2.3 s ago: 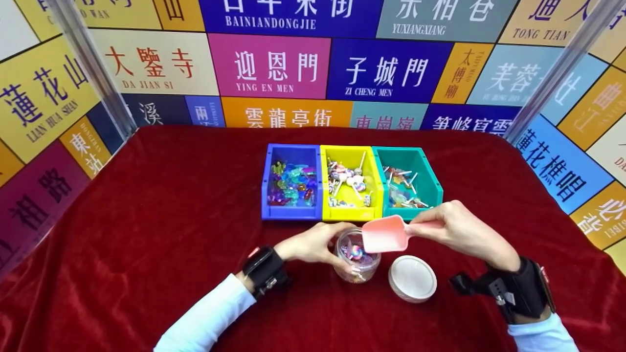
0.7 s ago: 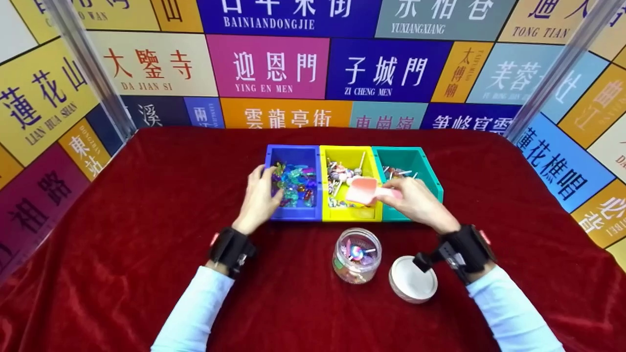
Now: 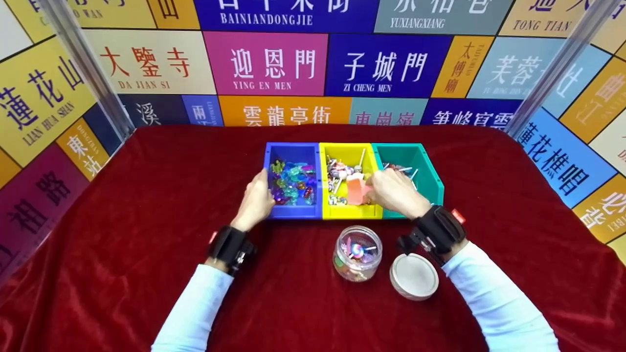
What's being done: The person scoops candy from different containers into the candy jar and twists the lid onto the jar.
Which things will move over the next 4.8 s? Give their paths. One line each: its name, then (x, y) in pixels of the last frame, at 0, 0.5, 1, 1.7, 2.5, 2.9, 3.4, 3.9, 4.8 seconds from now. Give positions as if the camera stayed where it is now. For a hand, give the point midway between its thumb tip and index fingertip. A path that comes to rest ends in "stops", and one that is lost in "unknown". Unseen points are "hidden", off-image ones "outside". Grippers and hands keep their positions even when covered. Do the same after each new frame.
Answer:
pink plastic scoop: (358, 192) (357, 190) (351, 190) (346, 182) (343, 180) (344, 179) stops
right hand: (375, 190) (370, 185) (368, 183) (368, 180) (366, 174) (363, 176) (367, 175) (364, 177) (362, 177)

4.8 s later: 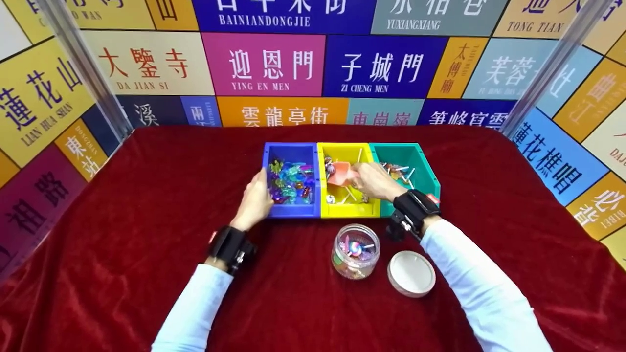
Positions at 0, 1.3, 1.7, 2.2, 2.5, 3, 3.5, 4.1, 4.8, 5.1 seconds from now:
pink plastic scoop: (340, 174) (347, 172) (345, 170) (342, 177) (345, 176) (351, 187) (348, 187) (348, 178) (345, 183) (343, 183)

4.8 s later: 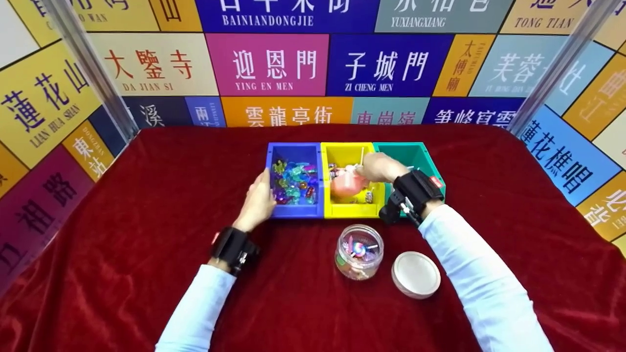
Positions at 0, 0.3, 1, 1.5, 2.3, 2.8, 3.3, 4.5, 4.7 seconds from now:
pink plastic scoop: (349, 183) (347, 183) (345, 180) (347, 172) (346, 175) (347, 179) (349, 175) (358, 170) (360, 170)
right hand: (367, 173) (368, 177) (366, 178) (367, 172) (366, 176) (367, 178) (371, 176) (382, 175) (385, 175)

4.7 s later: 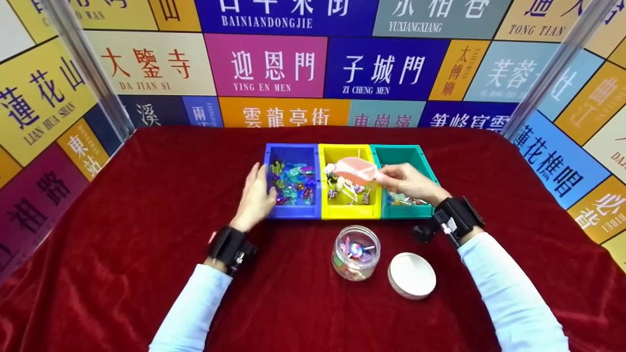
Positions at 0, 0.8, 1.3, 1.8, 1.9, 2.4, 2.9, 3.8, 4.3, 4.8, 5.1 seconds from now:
pink plastic scoop: (357, 171) (370, 183) (380, 206) (382, 232) (383, 232) (388, 231) (390, 231) (414, 179) (416, 189) (407, 189) (403, 189)
white and purple wrapped lollipop: hidden hidden (375, 209) (377, 239) (377, 240) hidden hidden hidden hidden hidden hidden
left hand: (276, 172) (323, 183) (350, 221) (360, 241) (360, 242) (360, 244) (360, 244) (282, 174) (271, 178) stops
right hand: (382, 176) (399, 189) (410, 211) (413, 231) (413, 233) (417, 230) (420, 230) (434, 181) (435, 187) (425, 191) (422, 191)

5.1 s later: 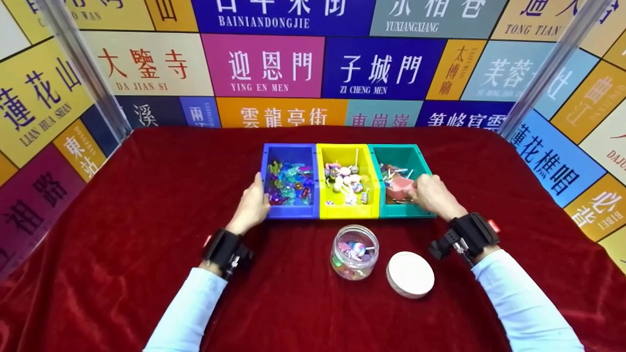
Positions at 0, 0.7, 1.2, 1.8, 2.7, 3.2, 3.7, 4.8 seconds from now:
pink plastic scoop: (401, 188) (397, 186) (397, 184) (398, 180) (406, 180) (409, 182) (401, 188) (380, 236)
scoopful of colorful lollipops: hidden hidden hidden hidden (395, 176) (406, 186) (400, 190) (380, 239)
left hand: (269, 178) (270, 179) (270, 179) (270, 179) (283, 171) (309, 181) (343, 217) (357, 240)
right hand: (420, 190) (415, 190) (414, 186) (415, 185) (422, 188) (428, 192) (421, 199) (409, 232)

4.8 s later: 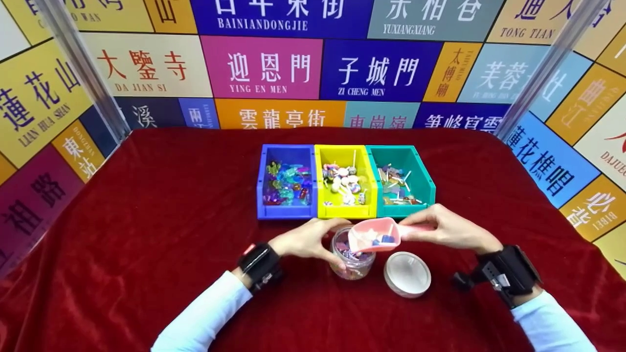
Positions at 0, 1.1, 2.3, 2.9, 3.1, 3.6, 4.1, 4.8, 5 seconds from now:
pink plastic scoop: (378, 236) (387, 234) (379, 192) (357, 190) (350, 192) (357, 194) (352, 191) stops
scoopful of colorful lollipops: (378, 239) (354, 249) stops
left hand: (354, 240) (354, 243) (304, 180) (273, 171) stops
right hand: (406, 231) (414, 233) (405, 194) (376, 188) (375, 187) (372, 180) stops

